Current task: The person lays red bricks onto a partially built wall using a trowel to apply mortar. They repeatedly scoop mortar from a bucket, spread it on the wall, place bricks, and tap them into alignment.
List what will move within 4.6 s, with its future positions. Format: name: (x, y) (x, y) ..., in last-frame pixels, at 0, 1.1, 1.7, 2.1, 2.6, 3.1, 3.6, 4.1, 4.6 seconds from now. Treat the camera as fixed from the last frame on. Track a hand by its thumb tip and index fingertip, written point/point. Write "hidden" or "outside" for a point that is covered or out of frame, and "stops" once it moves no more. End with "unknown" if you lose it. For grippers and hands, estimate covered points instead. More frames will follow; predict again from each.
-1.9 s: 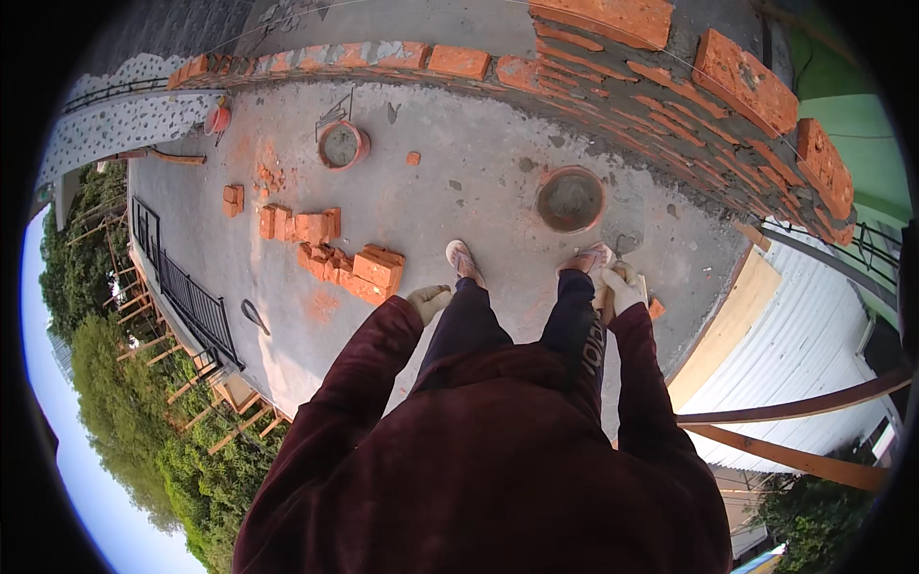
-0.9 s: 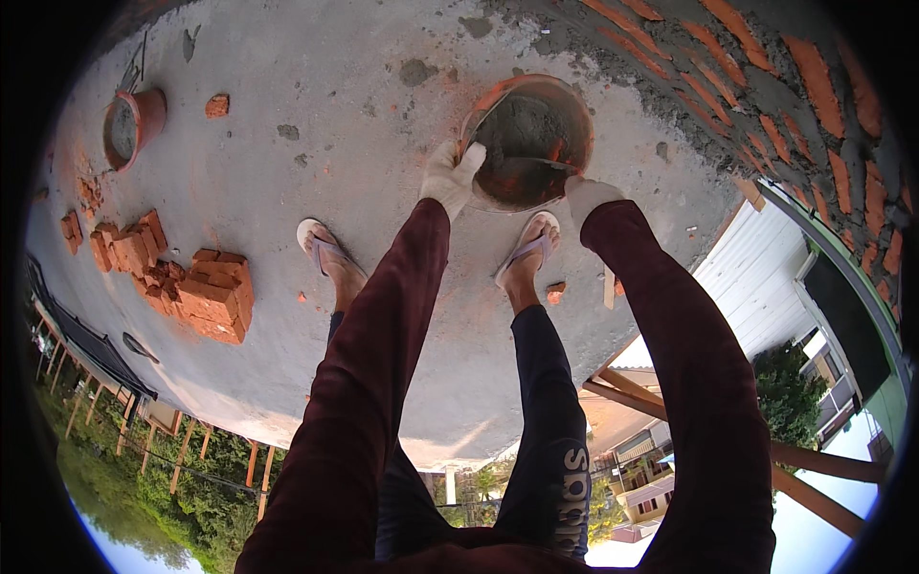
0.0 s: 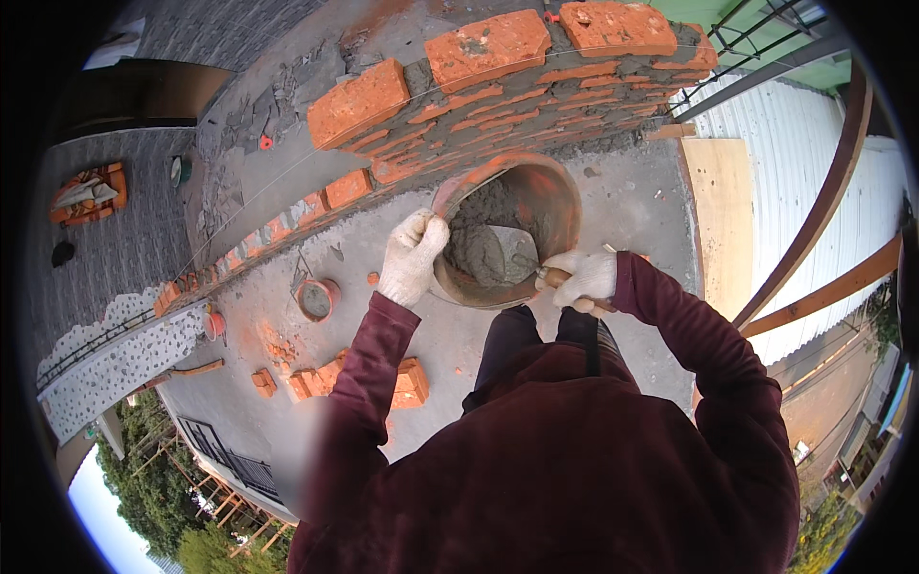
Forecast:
orange mortar bucket: (505, 230) (417, 210) (453, 180) (474, 179) (521, 178) (540, 161) (537, 162) (465, 190) (457, 215)
wooden-handled trowel: (514, 257) (705, 36) (709, 113) (679, 81) (558, 153) (544, 200) (701, 114) (736, 49) (735, 43)
left hand: (442, 218)/(443, 235) (351, 218)/(362, 216) (383, 190)/(392, 190) (400, 178)/(411, 181) (467, 141)/(460, 162) (489, 136)/(476, 162) (464, 141)/(470, 158) (405, 186)/(416, 194) (398, 217)/(408, 224)
right hand: (558, 301)/(544, 290) (695, 52)/(683, 39) (705, 137)/(684, 120) (683, 102)/(652, 102) (610, 199)/(608, 188) (593, 238)/(591, 236) (749, 185)/(727, 169) (780, 109)/(775, 89) (782, 84)/(778, 76)

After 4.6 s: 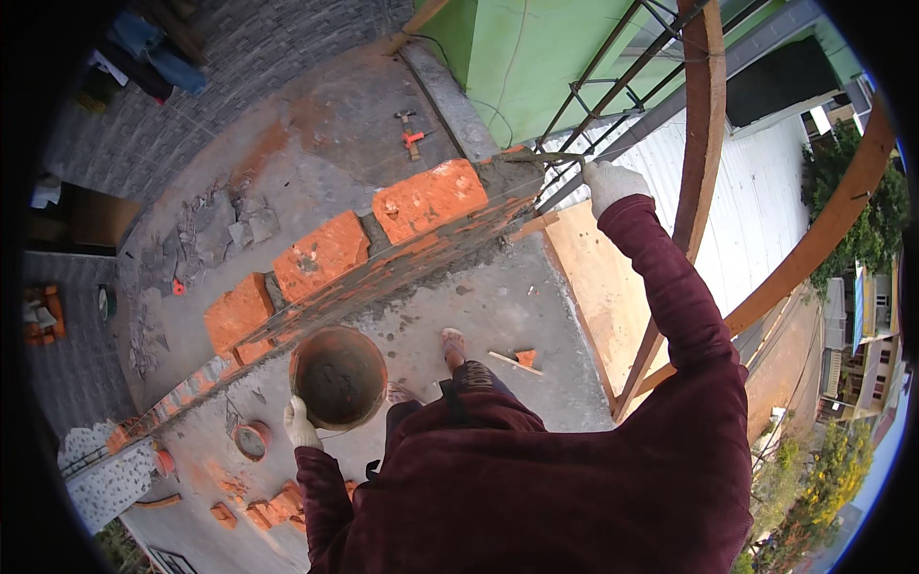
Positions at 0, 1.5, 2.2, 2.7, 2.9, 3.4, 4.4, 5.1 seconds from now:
orange mortar bucket: (339, 377) (395, 421) (394, 406) stops
wooden-handled trowel: (550, 158) (386, 425) (336, 442) (387, 395) (378, 414) (338, 533) (314, 509) (271, 555)
red half brick: hidden (276, 515) (276, 515) (276, 515) (276, 515) (276, 515) (269, 506) outside
left hand: (292, 395)/(301, 397) (374, 477)/(382, 469) (382, 508)/(386, 503) (364, 549)/(371, 552) (353, 531)/(358, 536) (312, 518)/(319, 519) (273, 497)/(269, 505) outside/(273, 563)
right hand: (604, 183)/(601, 174) (422, 431)/(417, 425) (369, 455)/(365, 450) (402, 412)/(401, 405) (389, 428)/(390, 421) (351, 552)/(356, 550) (319, 536)/(324, 532) outside/(292, 569)

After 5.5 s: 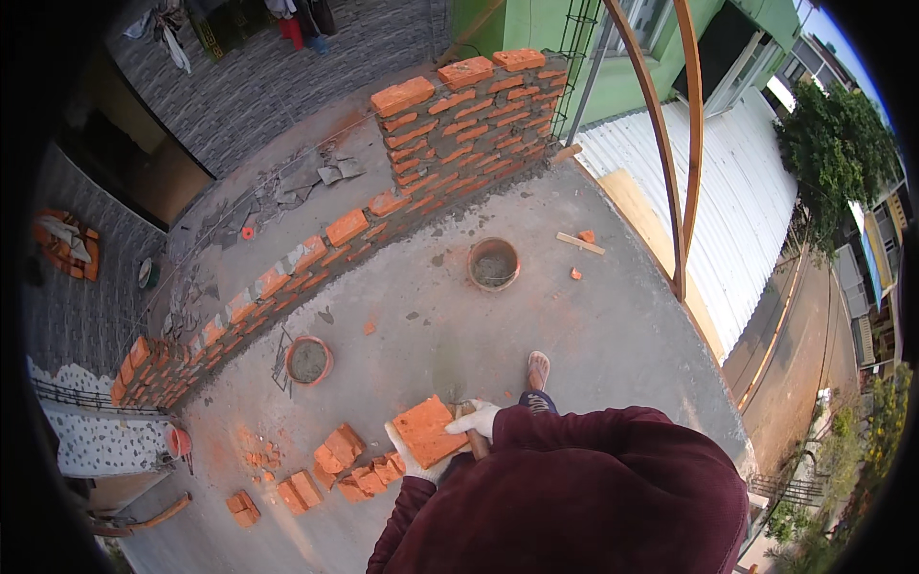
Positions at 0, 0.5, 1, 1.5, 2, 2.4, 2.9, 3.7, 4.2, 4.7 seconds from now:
wooden-handled trowel: (462, 405) (638, 207) (703, 225) (658, 137) (647, 93) (611, 47) (630, 96) (613, 91) (590, 51) (558, 47)
red half brick: (429, 430) (603, 236) (612, 179) (613, 142) (612, 97) (581, 48) (550, 43) (554, 54) stops
left hand: (386, 425)/(421, 406) (592, 240)/(563, 225) (577, 158)/(617, 178) (588, 129)/(603, 143) (591, 88)/(591, 94) (596, 71)/(559, 38) (553, 53)/(541, 36) (557, 67)/(546, 48) (553, 62)/(540, 53) (553, 60)/(538, 57)
right hand: (444, 426)/(445, 417) (613, 258)/(616, 249) (681, 241)/(679, 244) (629, 149)/(632, 149) (627, 105)/(625, 104) (589, 58)/(592, 61) (614, 104)/(618, 108) (600, 96)/(603, 101) (589, 67)/(598, 62) (563, 65)/(569, 62)

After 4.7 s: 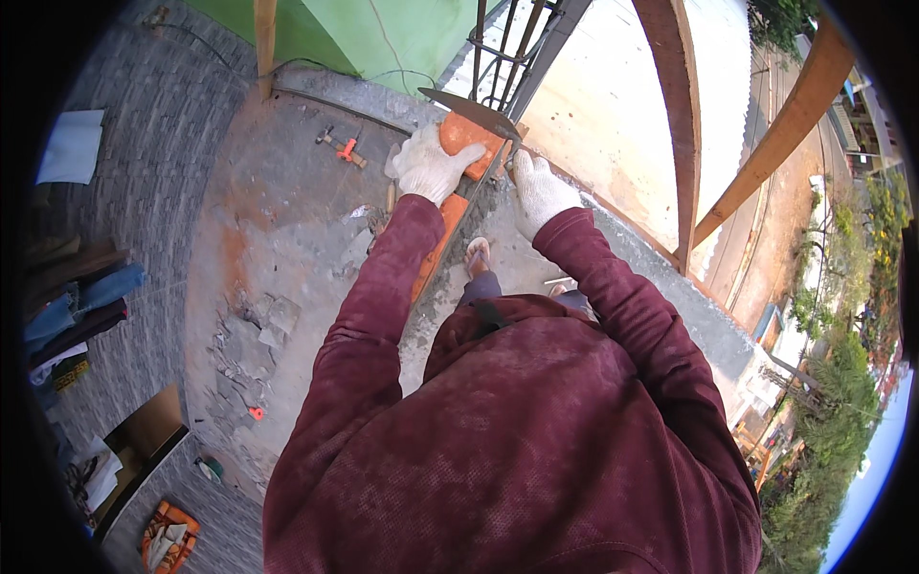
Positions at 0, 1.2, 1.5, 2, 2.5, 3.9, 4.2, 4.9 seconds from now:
wooden-handled trowel: (482, 118) (467, 127) (460, 137) (471, 148) (504, 186) (452, 239) (482, 259) (458, 306)
left hand: (481, 149)/(438, 131) (458, 154)/(441, 140) (454, 152)/(440, 138) (454, 158)/(437, 140) (449, 181)/(443, 143) (401, 259)/(396, 224) (406, 261)/(401, 226) (421, 259)/(409, 229)
right hand: (519, 193)/(524, 162) (505, 213)/(509, 177) (494, 216)/(499, 175) (489, 221)/(494, 182) (463, 239)/(473, 228) (437, 292)/(445, 283) (471, 280)/(461, 283) (475, 303)/(452, 323)

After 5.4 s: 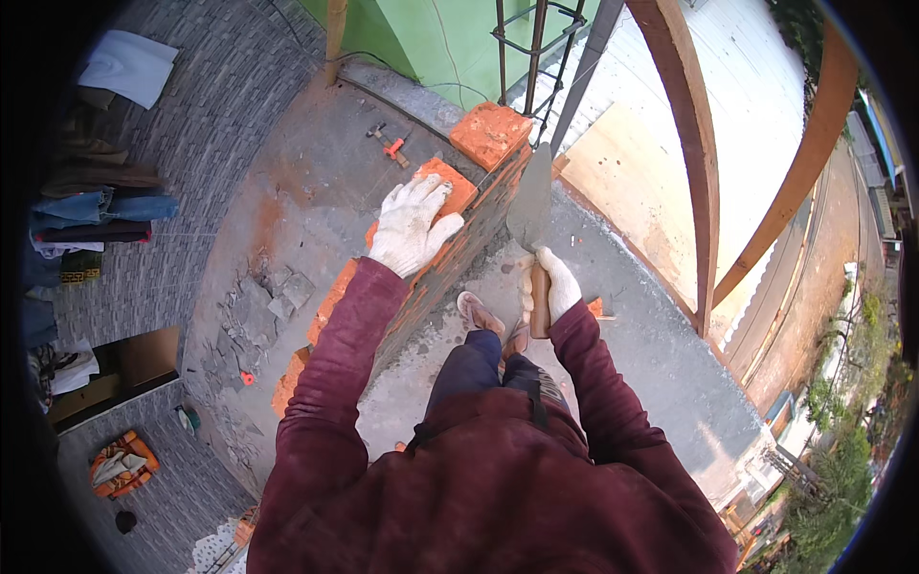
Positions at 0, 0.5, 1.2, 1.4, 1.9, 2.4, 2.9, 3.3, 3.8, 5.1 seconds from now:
orange mortar bucket: (497, 395) (497, 395) (497, 395) (497, 395) (497, 395) (497, 395) (497, 395) (497, 395) (492, 390) (482, 550)
wooden-handled trowel: (531, 212) (462, 83) (440, 118) (458, 135) (341, 241) (347, 244) (407, 294) (526, 364) (568, 362) hidden
left hand: (461, 223)/(445, 188) (552, 179)/(528, 141) (551, 175)/(524, 135) (558, 174)/(529, 138) (575, 288)/(569, 286) (505, 412)/(510, 417) (530, 433)/(533, 425) (532, 440)/(537, 437) (506, 408)/(512, 398) (445, 539)/(408, 544)
right hand: (547, 256)/(529, 261) (505, 83)/(506, 77) (486, 123)/(479, 108) (493, 146)/(495, 132) (382, 218)/(368, 212) (441, 254)/(409, 247) (447, 308)/(436, 289) (560, 373)/(560, 356) (592, 377)/(594, 363) (460, 515)/(446, 510)

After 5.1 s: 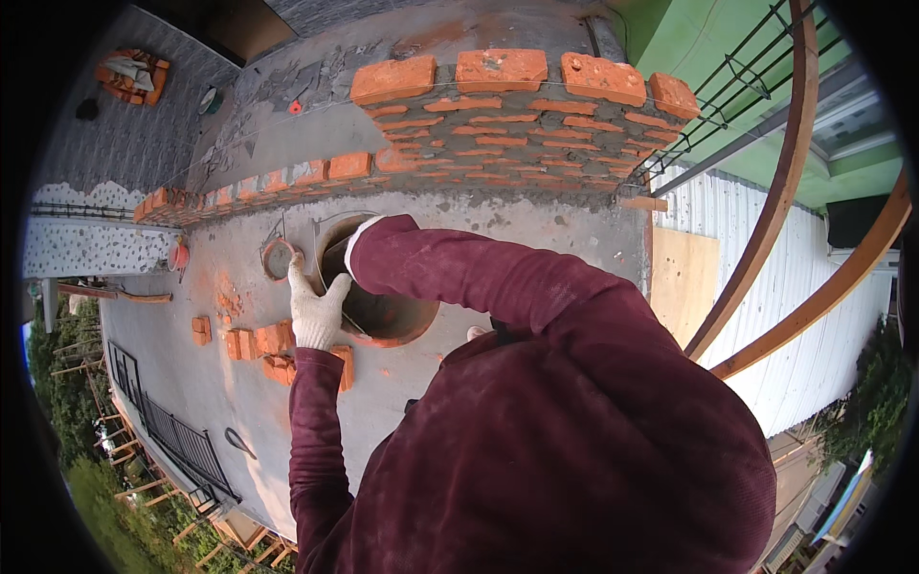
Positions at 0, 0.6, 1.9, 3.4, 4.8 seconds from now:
orange mortar bucket: (379, 291) (347, 298) (466, 240) (478, 240) (473, 257)
wooden-handled trowel: hidden (352, 285) (531, 249) (617, 155) (601, 143)
left hand: (338, 280)/(298, 259) (279, 274)/(287, 269) (416, 278)/(418, 281) (398, 324)/(397, 327) (394, 313)/(405, 321)
right hand: (370, 283)/(361, 272) (422, 301)/(401, 276) (593, 261)/(583, 259) (618, 169)/(623, 157) (610, 161)/(616, 151)

